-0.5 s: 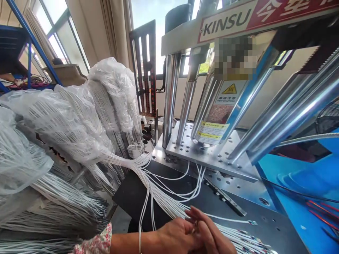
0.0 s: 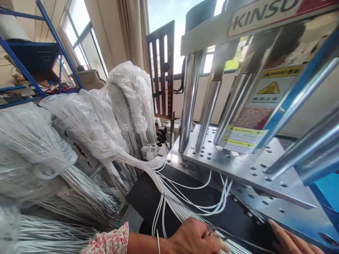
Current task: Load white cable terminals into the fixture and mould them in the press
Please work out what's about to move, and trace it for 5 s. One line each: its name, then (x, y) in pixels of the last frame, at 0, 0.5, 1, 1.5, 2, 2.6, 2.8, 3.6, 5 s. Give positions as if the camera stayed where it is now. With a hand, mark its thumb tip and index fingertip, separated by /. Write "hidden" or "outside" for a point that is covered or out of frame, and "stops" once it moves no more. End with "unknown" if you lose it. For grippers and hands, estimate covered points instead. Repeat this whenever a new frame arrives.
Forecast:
metal fixture bar: (249, 208) (233, 208) (219, 207) (215, 209) (214, 211) (219, 210) (215, 210) (214, 212) (258, 244)
small bunch of white cables: (224, 196) (224, 196) (224, 196) (224, 196) (224, 196) (224, 196) (224, 196) (224, 196) (217, 182)
small bunch of white cables: (159, 220) (186, 236) (189, 237) (186, 239) (188, 246) (187, 246) (189, 246) (189, 248) (216, 253)
left hand: (226, 246)/outside (220, 228)/(223, 243) (241, 241)/(231, 253) (241, 241)/(232, 253) (239, 238)/(228, 252) (216, 210)/(215, 218) (222, 215)/(221, 227) (225, 217)/(222, 229) (226, 166)/(225, 177)

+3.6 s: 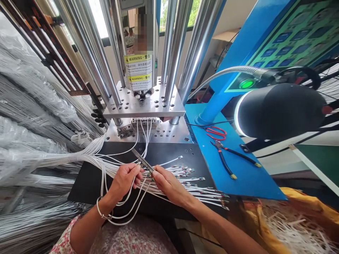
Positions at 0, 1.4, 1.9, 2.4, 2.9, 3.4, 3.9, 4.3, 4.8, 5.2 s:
metal fixture bar: (144, 162) (166, 164) (173, 175) (173, 175) (173, 175) (173, 175) hidden hidden hidden hidden
metal fixture bar: hidden hidden hidden hidden (139, 131) (160, 145) (170, 146) stops
small bunch of white cables: (147, 138) (142, 139) (143, 139) (135, 159) (134, 173) (137, 170) (140, 171) (142, 169) stops
small bunch of white cables: (138, 194) (153, 183) (154, 186) stops
left hand: (140, 164)/(142, 172) (140, 126)/(143, 134) (143, 129)/(148, 133) (138, 156)/(136, 166) (137, 178)/(138, 188) (143, 172)/(144, 181) (146, 172)/(147, 181) (149, 172)/(150, 181) stops
right hand: (154, 171)/(157, 181) (171, 171)/(177, 181) unknown

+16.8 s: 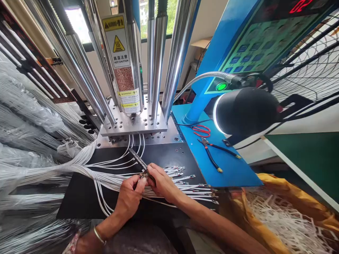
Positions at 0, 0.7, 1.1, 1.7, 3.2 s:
small bunch of white cables: (130, 192) (131, 196) (130, 195) (130, 197) (130, 201)
left hand: (146, 177)/(146, 187) (142, 174)/(142, 183) (145, 176)/(144, 187) (143, 175)/(143, 184) (136, 171)/(137, 179)

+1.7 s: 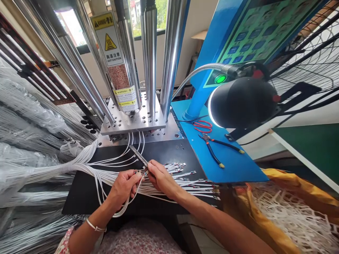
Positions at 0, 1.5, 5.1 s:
metal fixture bar: (140, 157) (136, 163) (162, 172)
small bunch of white cables: (136, 143) (136, 143) (77, 156)
small bunch of white cables: (131, 194) (131, 197) (137, 190)
left hand: (141, 172)/(142, 181) (134, 169)/(137, 176) (104, 139)/(105, 136)
right hand: (147, 165)/(152, 173) (145, 170)/(150, 179) (162, 140)/(162, 147)

